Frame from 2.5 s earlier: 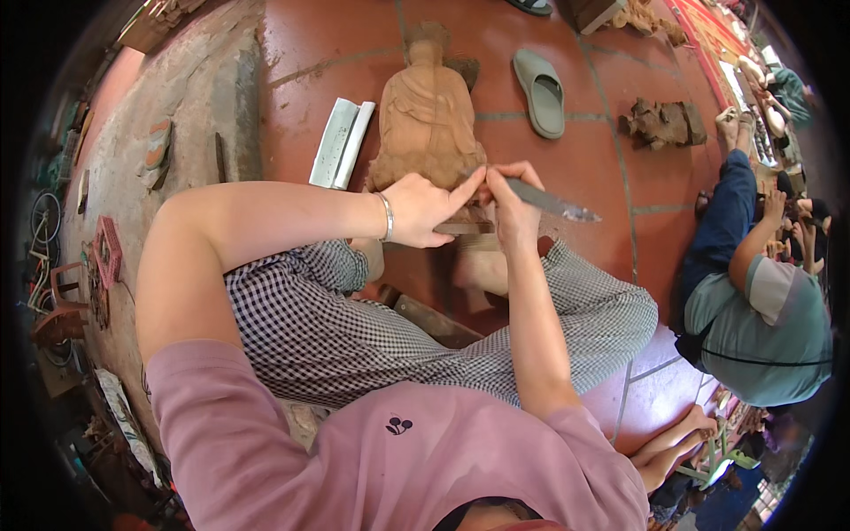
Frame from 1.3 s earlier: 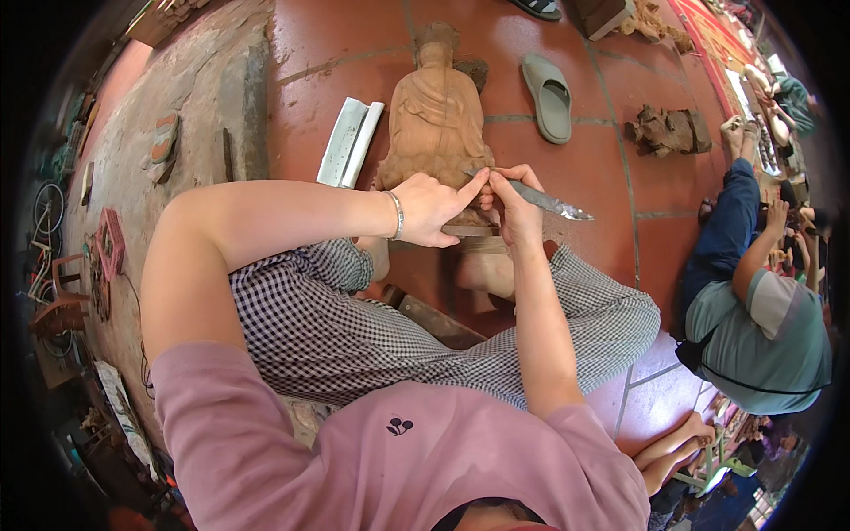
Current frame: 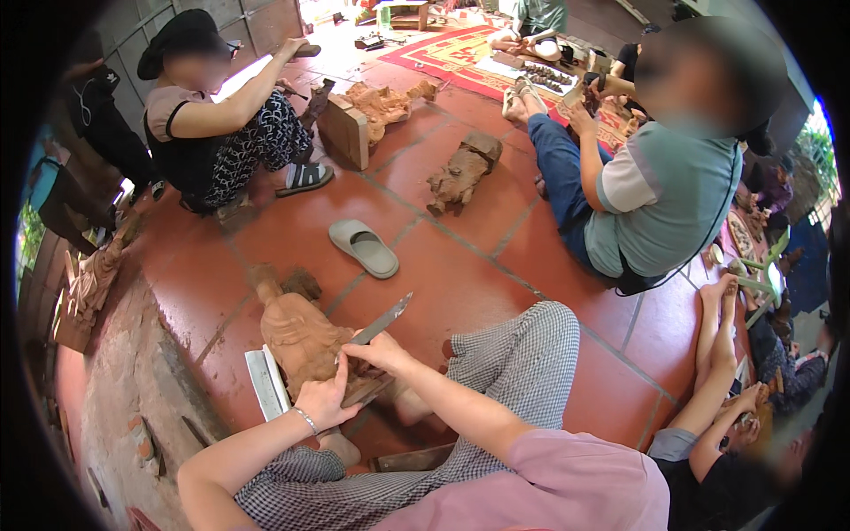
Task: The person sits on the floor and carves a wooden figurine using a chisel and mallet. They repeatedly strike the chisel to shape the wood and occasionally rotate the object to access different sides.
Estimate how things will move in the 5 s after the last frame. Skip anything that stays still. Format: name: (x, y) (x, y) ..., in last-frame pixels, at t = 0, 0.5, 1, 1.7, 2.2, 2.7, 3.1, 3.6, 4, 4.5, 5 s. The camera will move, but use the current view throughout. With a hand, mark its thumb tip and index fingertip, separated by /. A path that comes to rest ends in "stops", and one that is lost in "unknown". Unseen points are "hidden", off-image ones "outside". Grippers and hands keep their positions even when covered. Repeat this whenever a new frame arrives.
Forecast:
flat steel carving blade: (377, 325) (376, 322) (382, 326) (381, 322) (372, 318) (371, 315) (372, 319) (398, 334) (387, 333) (390, 338) (382, 348)
left hand: (358, 408)/(340, 353) (362, 404)/(360, 374) (364, 406)/(361, 376) (363, 405)/(360, 376) (363, 407)/(360, 376) (360, 410)/(360, 379) (362, 409)/(362, 373) (361, 405)/(347, 348) (364, 399)/(343, 342) (364, 405)/(353, 347) (361, 404)/(344, 348)
right hand: (344, 347)/(351, 350) (345, 338)/(346, 334) (352, 341)/(350, 336) (351, 338)/(351, 331) (348, 335)/(343, 326) (348, 337)/(341, 329) (346, 337)/(339, 328) (360, 349)/(362, 341) (361, 337)/(366, 338) (369, 342)/(375, 342) (357, 347)/(363, 349)

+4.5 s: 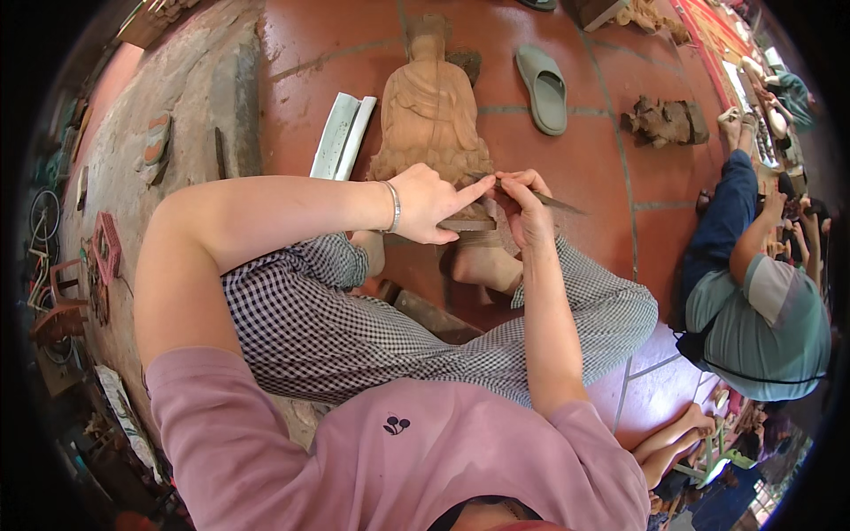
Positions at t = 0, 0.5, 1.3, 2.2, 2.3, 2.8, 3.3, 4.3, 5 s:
flat steel carving blade: (531, 194) (519, 197) (520, 209) (551, 217) (555, 216) (566, 21) outside (505, 63) (511, 68)
left hand: (450, 235)/(491, 170) (445, 230)/(481, 164) (440, 237)/(478, 172) (440, 229)/(472, 172) (438, 231)/(473, 177) (459, 228)/(476, 188) (450, 247)/(478, 209) (480, 136)/(450, 77) (477, 138)/(458, 77)
right hand: (508, 179)/(513, 184) (495, 173)/(498, 180) (492, 181)/(495, 187) (544, 193)/(542, 199) (550, 192)/(547, 199) (525, 55)/(535, 52) (527, 44)/(527, 37) (458, 67)/(464, 67) (468, 68)/(470, 72)

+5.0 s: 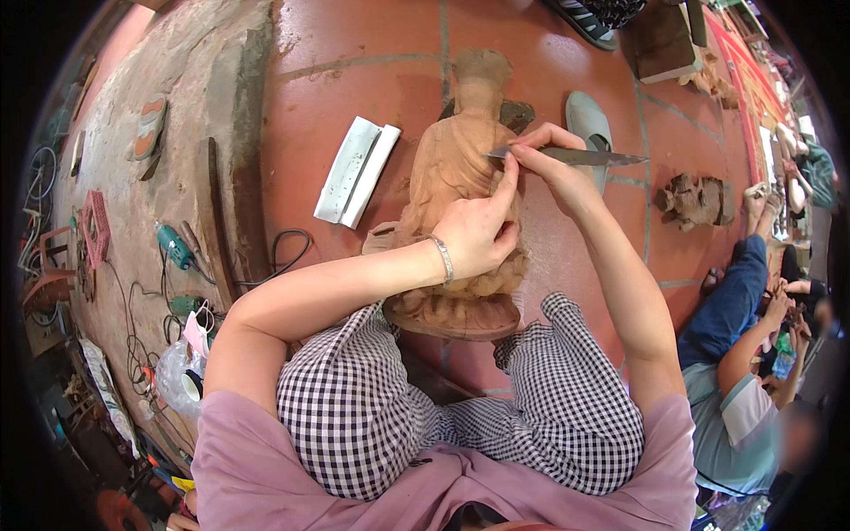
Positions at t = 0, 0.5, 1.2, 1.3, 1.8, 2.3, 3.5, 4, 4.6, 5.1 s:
flat steel carving blade: (568, 157) (583, 160) (561, 166) (582, 164) (551, 163) (556, 164) (549, 173) (555, 165) (553, 145) (540, 136)
left hand: (508, 229)/(503, 151) (504, 218)/(501, 149) (485, 212)/(493, 189) (493, 228)/(503, 210) (494, 218)/(507, 153) (509, 229)/(524, 155) (509, 237)/(522, 154) (510, 224)/(517, 138) (510, 213)/(510, 124) (508, 214)/(502, 123)
right hand: (517, 144)/(518, 147) (534, 156)/(543, 162) (552, 146)/(546, 117) (584, 135)/(548, 112) (520, 153)/(511, 135) (532, 158)/(522, 146) (525, 160)/(518, 145) (520, 152)/(517, 139) (517, 136)/(514, 129) (510, 126)/(508, 127)

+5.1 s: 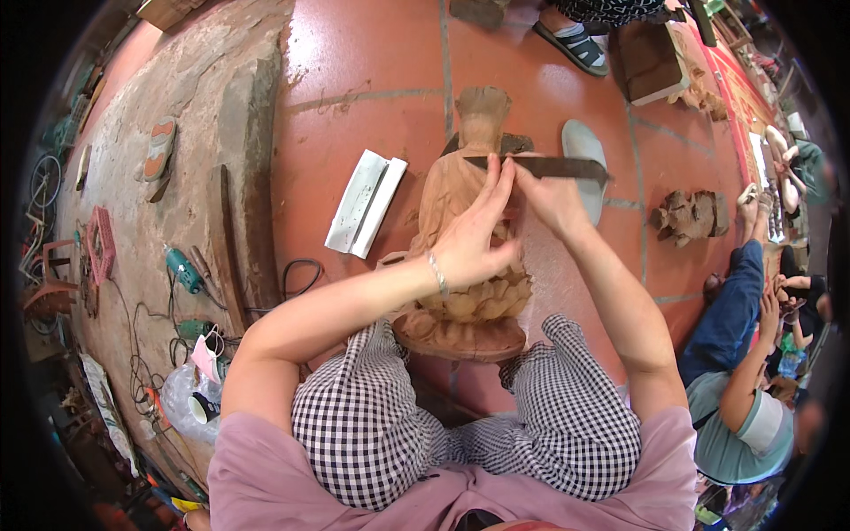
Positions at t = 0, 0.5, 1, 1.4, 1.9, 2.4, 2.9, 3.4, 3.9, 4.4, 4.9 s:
flat steel carving blade: (541, 166) (553, 183) (548, 205) (546, 204) (561, 201) (539, 215) (552, 198) (554, 206) (541, 198) (561, 184) (579, 198)
left hand: (513, 241)/(506, 155) (520, 251)/(523, 171) (525, 268)/(540, 196) (525, 275)/(543, 205) (529, 270)/(555, 206) (525, 275)/(548, 213) (531, 267)/(550, 201) (525, 273)/(542, 202) (524, 266)/(537, 196) (529, 229)/(546, 176) (449, 170)/(441, 159)
right hand: (513, 158)/(510, 158) (523, 174)/(517, 171) (534, 193)/(524, 174) (528, 202)/(523, 180) (538, 198)/(525, 185) (525, 205)/(517, 184) (534, 195)/(524, 186) (525, 198)/(518, 180) (520, 194)/(517, 173) (541, 174)/(530, 174) (559, 183)/(558, 181)

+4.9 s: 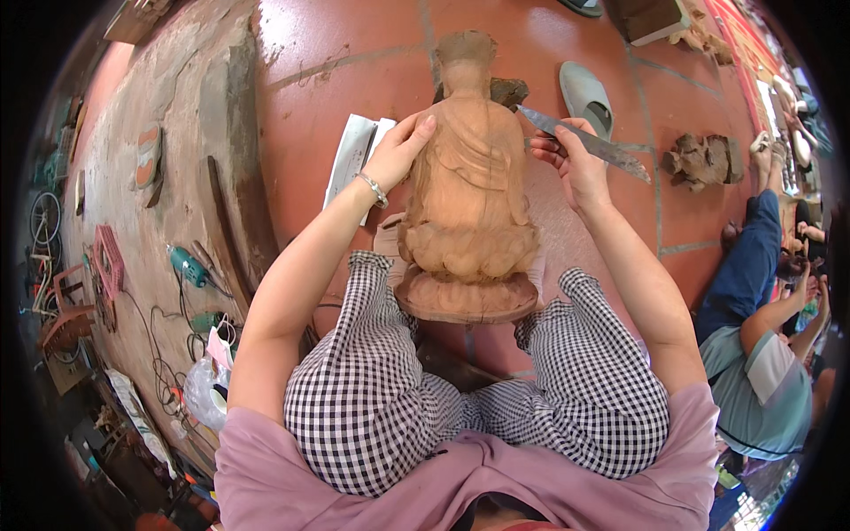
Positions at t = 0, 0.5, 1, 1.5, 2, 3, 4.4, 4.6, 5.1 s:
flat steel carving blade: (584, 141) (557, 168) (542, 183) (536, 195) (541, 179) (550, 187) (558, 186) (583, 173) (581, 164)
left hand: (438, 122)/(432, 113) (456, 161)/(409, 112) (470, 197)/(420, 112) (468, 204)/(418, 125) (473, 189)/(411, 115) (483, 200)/(427, 113) (483, 183)/(432, 103) (481, 159)/(435, 95) (465, 151)/(440, 98)
right hand: (560, 126)/(559, 124) (531, 167)/(532, 162) (502, 199)/(503, 188) (497, 204)/(496, 190) (500, 195)/(498, 184) (515, 200)/(512, 190) (533, 188)/(528, 186) (561, 168)/(554, 166) (559, 156)/(559, 160)

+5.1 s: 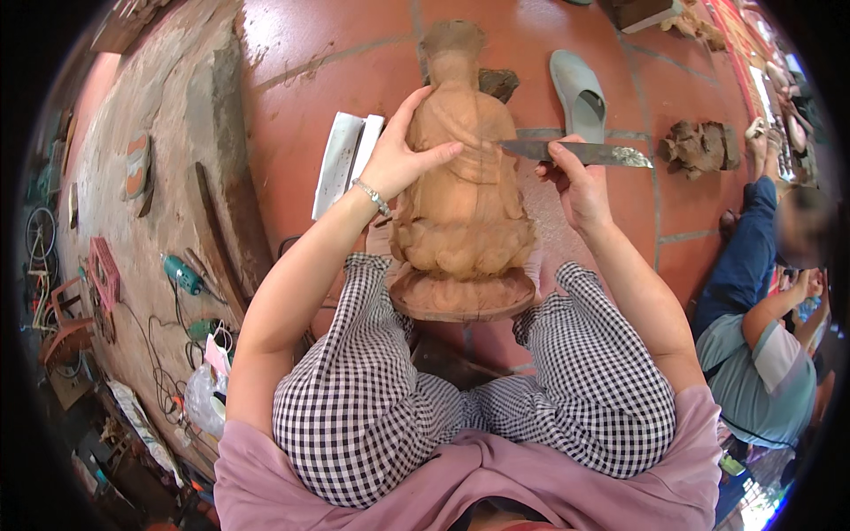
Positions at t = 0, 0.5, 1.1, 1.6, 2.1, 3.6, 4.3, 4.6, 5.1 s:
flat steel carving blade: (574, 153) (566, 152) (571, 151) (618, 150) (655, 169) (575, 60) (588, 128) (525, 149) (377, 111)
left hand: (453, 144)/(425, 91) (446, 139)/(423, 92) (362, 155)/(371, 172) (674, 496)/(690, 478) outside/(671, 530) outside (452, 174)/(450, 162) (472, 190)/(476, 166) (379, 159)/(373, 155)
right hand: (551, 145)/(551, 149) (537, 143)/(537, 152) (556, 139)/(551, 149) (594, 138)/(591, 150) (626, 171)/(629, 189) (546, 71)/(556, 84) (558, 117)/(556, 133) (488, 170)/(497, 184) (513, 172)/(513, 197)

